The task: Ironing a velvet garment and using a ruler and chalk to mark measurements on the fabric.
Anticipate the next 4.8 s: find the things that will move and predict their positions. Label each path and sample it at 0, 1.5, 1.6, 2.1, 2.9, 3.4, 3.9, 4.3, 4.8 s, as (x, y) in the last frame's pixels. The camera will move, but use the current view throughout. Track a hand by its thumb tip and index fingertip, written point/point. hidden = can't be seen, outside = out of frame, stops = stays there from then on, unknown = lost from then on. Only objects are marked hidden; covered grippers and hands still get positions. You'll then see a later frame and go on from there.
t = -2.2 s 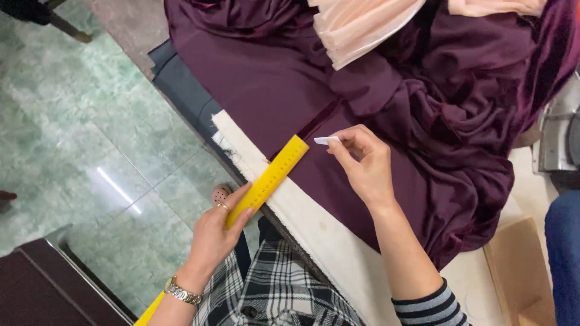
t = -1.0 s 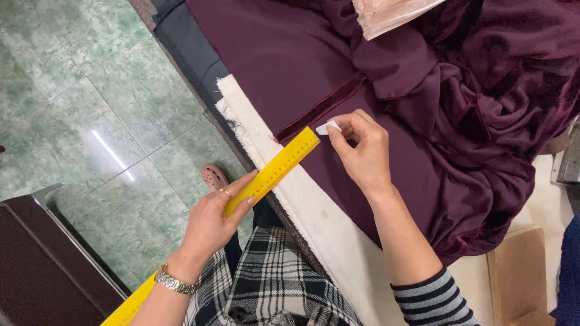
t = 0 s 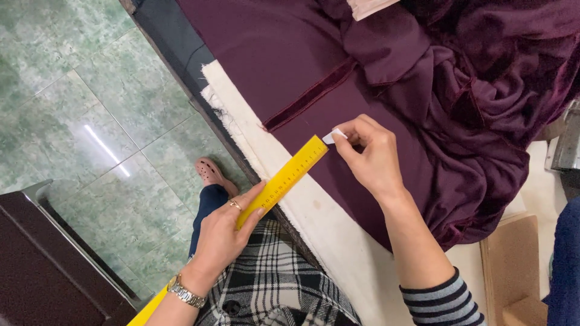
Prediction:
yellow ruler: (252, 210) (275, 232) (276, 232) (279, 236) (300, 253) (278, 236) (210, 170) (212, 168) (213, 165)
white tailor's chalk: (332, 137) (351, 159) (352, 160) (367, 178) (378, 187) (393, 202) (347, 121) (317, 97) (310, 95)
left hand: (260, 212)/(262, 182) (283, 234)/(284, 203) (282, 235)/(285, 206) (286, 240)/(289, 210) (307, 255)/(308, 225) (281, 237)/(281, 208) (219, 171)/(225, 144) (221, 172)/(229, 146) (220, 168)/(229, 143)
right hand: (336, 133)/(334, 137) (356, 157)/(354, 161) (357, 159)/(355, 159) (370, 175)/(368, 176) (382, 185)/(380, 188) (394, 197)/(396, 205) (352, 123)/(350, 121) (322, 97)/(321, 93) (314, 95)/(311, 92)

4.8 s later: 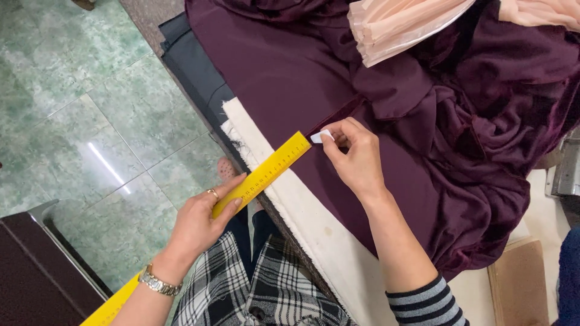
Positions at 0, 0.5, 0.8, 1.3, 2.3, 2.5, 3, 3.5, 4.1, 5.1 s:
yellow ruler: (228, 201) (218, 194) (199, 180) (198, 180) (177, 155) (175, 154) (176, 151) (156, 131) (152, 127) (132, 100)
white tailor's chalk: (320, 137) (323, 148) (310, 116) (298, 116) (289, 91) (287, 90) (280, 89) (283, 86) hidden (246, 36)
left hand: (235, 204)/(244, 179) (226, 194)/(233, 166) (209, 174)/(218, 152) (209, 177)/(218, 156) (193, 150)/(203, 130) (192, 148)/(203, 128) (192, 148)/(203, 129) (174, 129)/(183, 109) (173, 121)/(182, 104) (149, 96)/(160, 77)
right hand: (324, 136)/(321, 134) (327, 144)/(327, 147) (318, 118)/(314, 117) (303, 117)/(301, 115) (295, 90)/(291, 88) (292, 90)/(289, 87) (286, 88)/(281, 86) (289, 84)/(285, 82) unknown

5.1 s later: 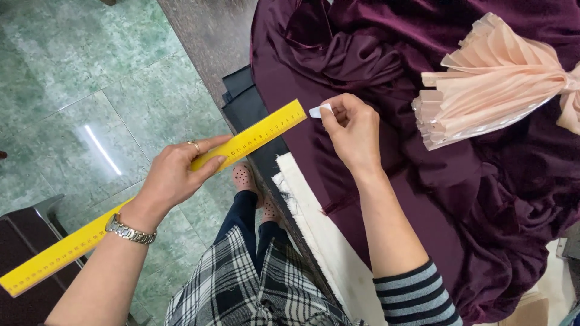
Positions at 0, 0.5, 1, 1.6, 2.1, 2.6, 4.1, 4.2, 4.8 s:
yellow ruler: (201, 163) (201, 160) (176, 132) (174, 124) (177, 124) (175, 132) (333, 237) (279, 132) outside
white tailor's chalk: (318, 111) (311, 106) (310, 90) (299, 83) (297, 81) (341, 160) outside (573, 319) outside
left hand: (218, 159)/(228, 140) (218, 159)/(229, 140) (198, 131)/(206, 113) (200, 127)/(211, 112) (198, 127)/(210, 112) (178, 137)/(181, 119) (283, 251)/(282, 219) (245, 193)/(233, 159) (203, 27)/outside
right hand: (326, 111)/(322, 109) (316, 105)/(313, 102) (318, 92)/(314, 90) (306, 82)/(303, 78) (303, 81)/(299, 77) (347, 163)/(343, 160) outside outside/(564, 320) outside

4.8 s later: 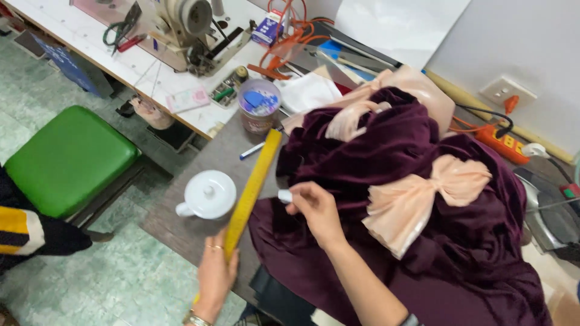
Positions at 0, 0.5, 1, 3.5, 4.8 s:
yellow ruler: (243, 208) (250, 188) (287, 175) hidden hidden
white tailor's chalk: (285, 196) (264, 108) hidden hidden hidden
blue padded sleeve ironing board: outside outside outside outside (459, 319)
left hand: (236, 252)/(225, 227) (244, 245)/(246, 226) (325, 239)/(321, 211) (463, 260)/(494, 232) (391, 250)/(373, 243)
right hand: (296, 192)/(293, 189) (264, 109)/(263, 105) (475, 235)/(469, 230) outside outside

